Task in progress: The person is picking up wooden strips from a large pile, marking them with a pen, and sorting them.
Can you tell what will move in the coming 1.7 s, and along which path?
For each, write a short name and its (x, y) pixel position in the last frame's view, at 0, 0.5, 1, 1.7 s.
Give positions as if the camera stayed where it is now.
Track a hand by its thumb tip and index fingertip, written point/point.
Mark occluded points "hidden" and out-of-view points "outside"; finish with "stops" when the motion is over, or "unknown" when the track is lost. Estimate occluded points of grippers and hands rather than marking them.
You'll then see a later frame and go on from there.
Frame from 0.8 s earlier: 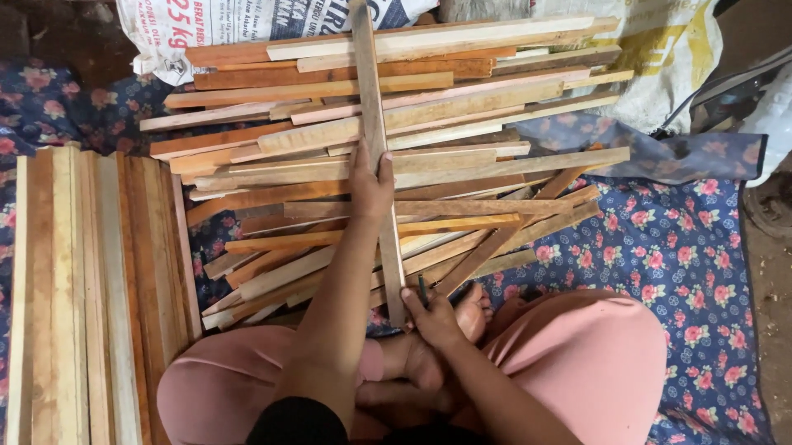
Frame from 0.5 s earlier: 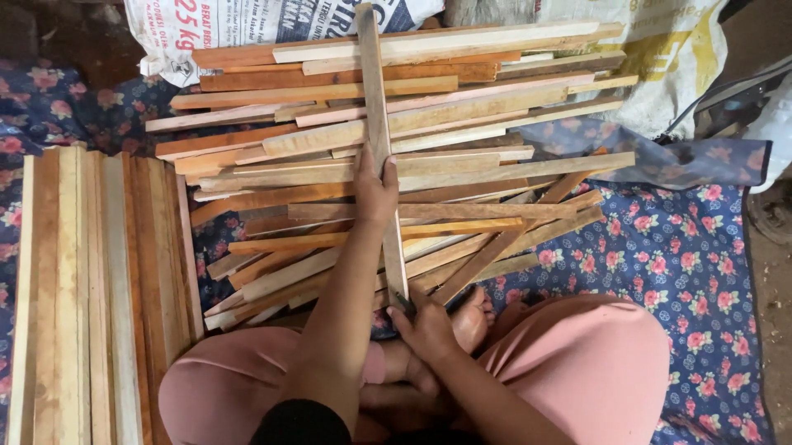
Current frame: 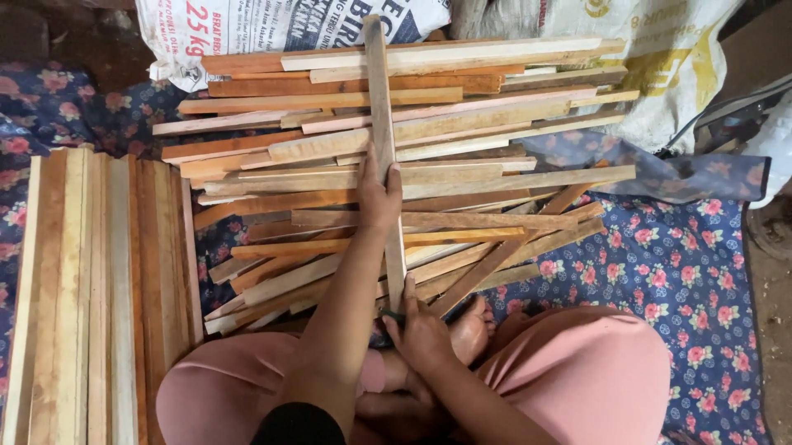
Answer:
black pen: (394, 316) (392, 314) (432, 272) (425, 17)
left hand: (394, 168)/(370, 143) (392, 163)/(374, 144) (389, 161)/(377, 142) (393, 147)/(379, 136)
right hand: (390, 320)/(416, 275) (392, 321)/(416, 276) (421, 271)/(426, 262) (404, 11)/(405, 6)

